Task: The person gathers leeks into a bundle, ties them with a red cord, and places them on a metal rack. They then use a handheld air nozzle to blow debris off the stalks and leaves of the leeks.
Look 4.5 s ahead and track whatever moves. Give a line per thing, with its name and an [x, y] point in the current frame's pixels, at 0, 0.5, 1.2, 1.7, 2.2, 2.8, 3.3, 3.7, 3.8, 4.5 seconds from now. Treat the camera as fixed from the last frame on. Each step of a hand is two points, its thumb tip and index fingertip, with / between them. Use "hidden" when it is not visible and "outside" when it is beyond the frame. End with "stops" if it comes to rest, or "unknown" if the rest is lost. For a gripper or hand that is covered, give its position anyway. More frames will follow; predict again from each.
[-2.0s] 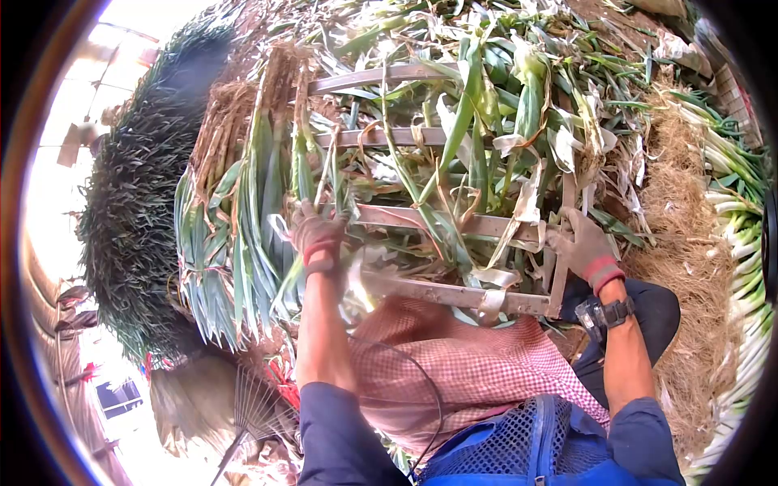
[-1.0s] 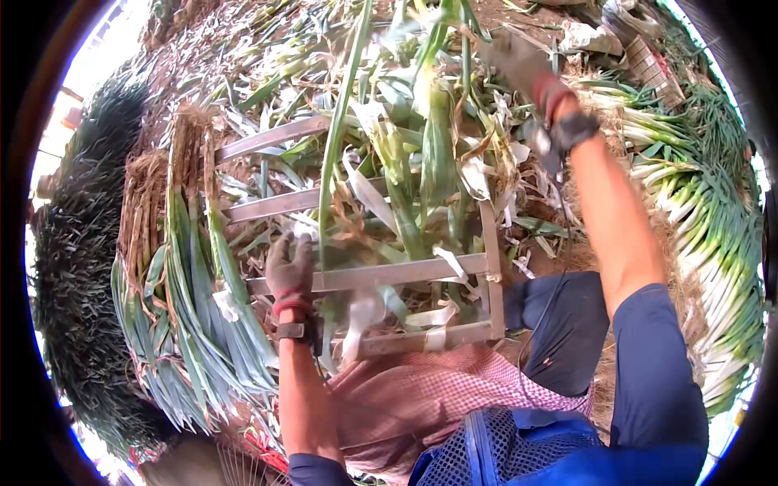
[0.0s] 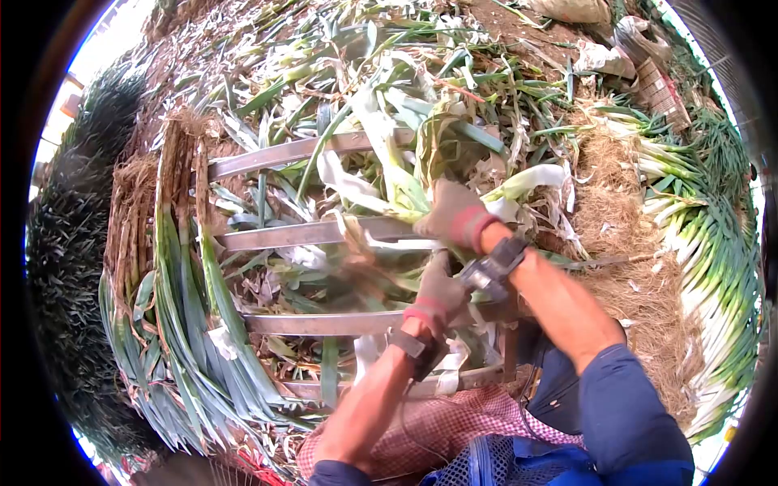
loose bunch of leeks: [188, 261] [199, 255] [221, 261] [265, 248] [279, 257] [361, 297] [370, 317] [379, 330] [375, 322] [366, 310]
leek bundle tied with red cord: [131, 279] [131, 279] [131, 279] [131, 279] [131, 279] [131, 279] [131, 279] [131, 279] [131, 279] [132, 304]
clump of leek peelings: [419, 164] outside hidden hidden hidden hidden hidden hidden hidden hidden
left hand: [470, 268]/[464, 252] [207, 295]/[182, 286] [159, 274]/[157, 283] [209, 291]/[205, 292] [235, 291]/[208, 290] [386, 382]/[345, 350] [447, 390]/[422, 374] [290, 420]/[267, 400] [222, 415]/[212, 403] [145, 367]/[148, 365]
right hand: [416, 219]/[442, 201] [435, 79]/[439, 31] [362, 329]/[362, 302] [360, 327]/[363, 306] [299, 329]/[318, 278] [439, 414]/[463, 367] [629, 320]/[626, 303] [466, 372]/[466, 351] [457, 354]/[456, 332] [454, 357]/[461, 337]

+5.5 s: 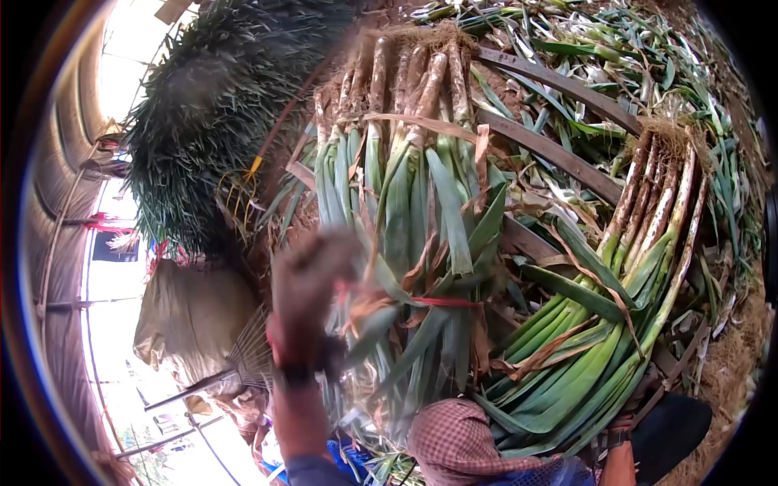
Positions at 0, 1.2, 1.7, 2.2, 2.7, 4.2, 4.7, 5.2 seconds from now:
loose bunch of leeks: [608, 292] [608, 292] [625, 326] [639, 319] stops
leek bundle tied with red cord: [401, 207] [486, 228] [502, 242] [512, 220] [491, 222] [518, 245] stops
long knife: hidden hidden hidden hidden hidden outside [715, 401] [702, 402]
left hand: [353, 245]/[359, 232] [444, 178]/[449, 176] [446, 216]/[445, 194] [439, 356]/[431, 322] [449, 355]/[435, 325] [575, 480]/[579, 481] [610, 467]/[615, 451] [599, 449]/[600, 436]
right hand: [628, 372]/[641, 361] [623, 376]/[635, 366] [620, 364]/[633, 356] [709, 426]/[710, 418] [713, 396]/[717, 391] outside unknown

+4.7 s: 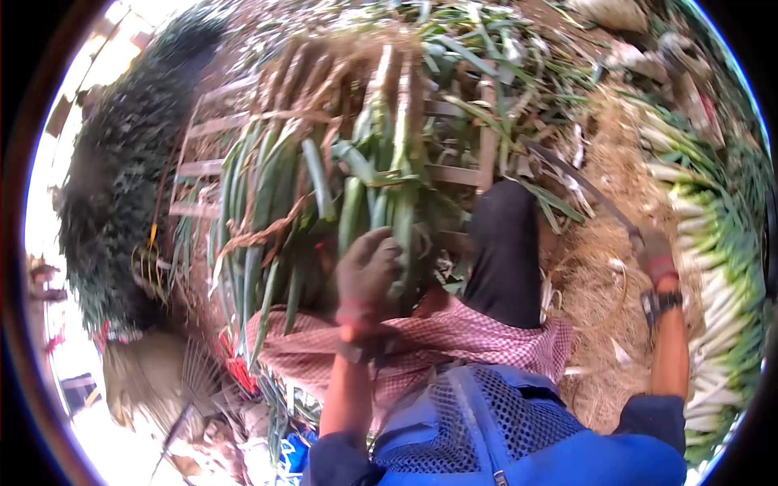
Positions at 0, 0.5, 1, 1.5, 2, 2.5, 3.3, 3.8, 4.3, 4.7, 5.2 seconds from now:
long knife: [590, 188] [588, 208] [625, 201] stops
air nozzle with hose: hidden hidden hidden [580, 142] [465, 202] [435, 224] [434, 157] [426, 108] [467, 201] [476, 200] [444, 180]
thin leek: hidden hidden hidden hidden hidden hidden [403, 134] [405, 128] [445, 178] [517, 236] [513, 228]
left hand: [391, 239]/[389, 227] [398, 248]/[397, 241] [406, 241]/[408, 237] [449, 167]/[451, 166] [457, 179]/[462, 176] [451, 228]/[448, 215] [415, 161]/[396, 153] [415, 161]/[400, 154] [445, 210]/[434, 206] [477, 249]/[478, 241] [424, 183]/[415, 167]
right hand: [633, 233]/[632, 230] [620, 193]/[621, 194] [515, 265]/[515, 272] [598, 182]/[586, 181] [552, 318]/[555, 289] [458, 270]/[470, 221] [442, 184]/[454, 147] [432, 134]/[442, 107] [480, 236]/[490, 190] [490, 237]/[497, 187] [456, 210]/[459, 168]

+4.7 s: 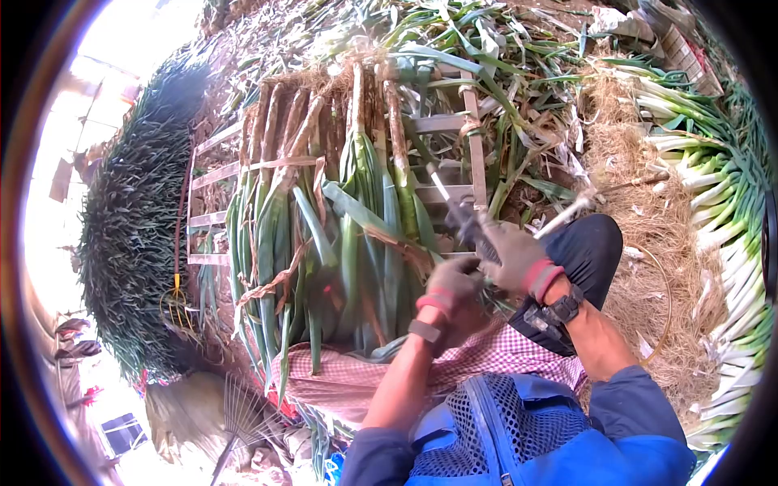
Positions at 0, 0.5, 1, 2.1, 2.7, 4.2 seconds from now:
air nozzle with hose: [467, 224] [433, 207] [411, 130] [496, 235] [483, 293] [500, 250]
thick leek: [406, 200] [402, 180] [400, 163] [459, 209] [454, 232] [450, 150]
left hand: [479, 269]/[480, 259] [414, 213]/[403, 197] [424, 193]/[397, 170] [467, 234]/[452, 236] [458, 259]/[449, 245] [464, 179]/[457, 170]
right hand: [486, 260]/[487, 207] [450, 235]/[446, 190] [432, 150]/[425, 117] [506, 288]/[517, 227] [500, 338]/[506, 281] [509, 302]/[523, 238]

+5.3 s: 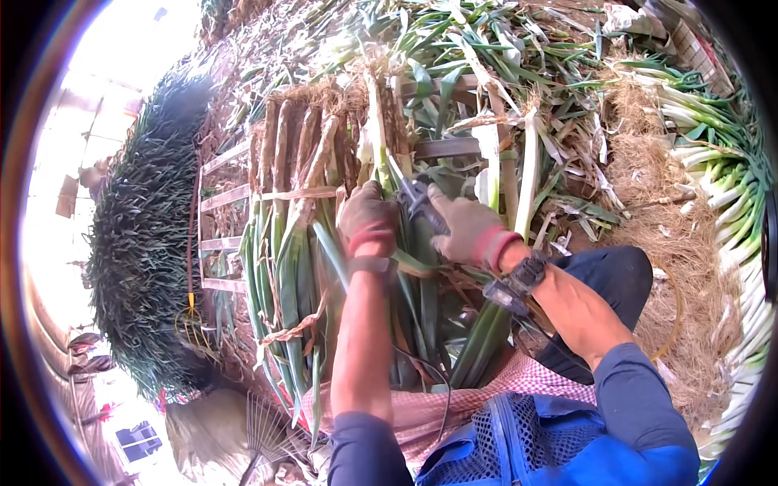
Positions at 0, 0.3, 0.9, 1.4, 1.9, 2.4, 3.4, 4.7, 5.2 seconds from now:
air nozzle with hose: [417, 198] [405, 149] [439, 194] [463, 281] [449, 209] [464, 231] [515, 241] [446, 222] [422, 143]
thick leek: [384, 173] [381, 160] [405, 187] [413, 218] [412, 215] [415, 213] [498, 203] stops
left hand: [394, 191]/[379, 191] [405, 190]/[376, 178] [417, 220]/[398, 211] [420, 236]/[403, 233] [421, 239]/[404, 232] [429, 236]/[416, 234] [471, 233]/[449, 224] [425, 215]/[409, 208] [429, 211]/[402, 203]
right hand: [439, 238]/[440, 186] [420, 174]/[420, 131] [459, 228]/[459, 176] [485, 328]/[481, 270] [459, 242]/[465, 189] [482, 269]/[481, 209] [528, 285]/[534, 224] [463, 250]/[460, 198] [434, 165]/[437, 130]

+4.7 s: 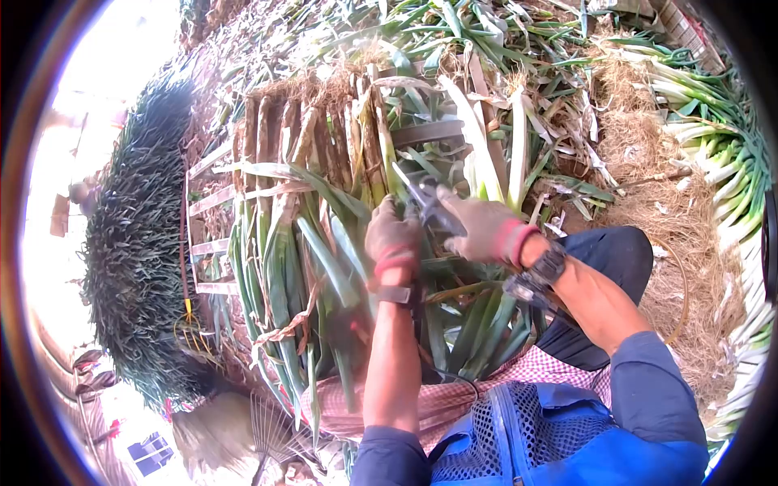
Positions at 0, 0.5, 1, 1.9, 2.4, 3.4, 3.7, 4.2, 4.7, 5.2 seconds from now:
air nozzle with hose: [432, 208] [403, 127] [480, 238] [418, 133] [466, 203] [480, 269] [479, 254] [433, 198] [467, 242] [476, 207]
long leek: [393, 176] [393, 178] [432, 203] [426, 202] [439, 214] [504, 221] [554, 232] [555, 219] stops
slender leek: hidden hidden hidden hidden hidden hidden [386, 211] [406, 202] [431, 233] [468, 261]
left hand: [411, 202]/[394, 196] [415, 198]/[387, 192] [442, 216]/[422, 211] [441, 218]/[416, 207] [456, 232]/[432, 232] [504, 269]/[505, 256] [492, 288]/[491, 277] [429, 205]/[404, 203] [450, 236]/[443, 230] [481, 257]/[474, 247]
right hand: [451, 237]/[445, 182] [416, 150]/[418, 113] [504, 280]/[501, 219] [437, 159]/[429, 111] [481, 233]/[478, 177] [505, 307]/[499, 241] [510, 289]/[495, 228] [463, 220]/[446, 174] [500, 280]/[486, 226] [495, 238]/[490, 185]

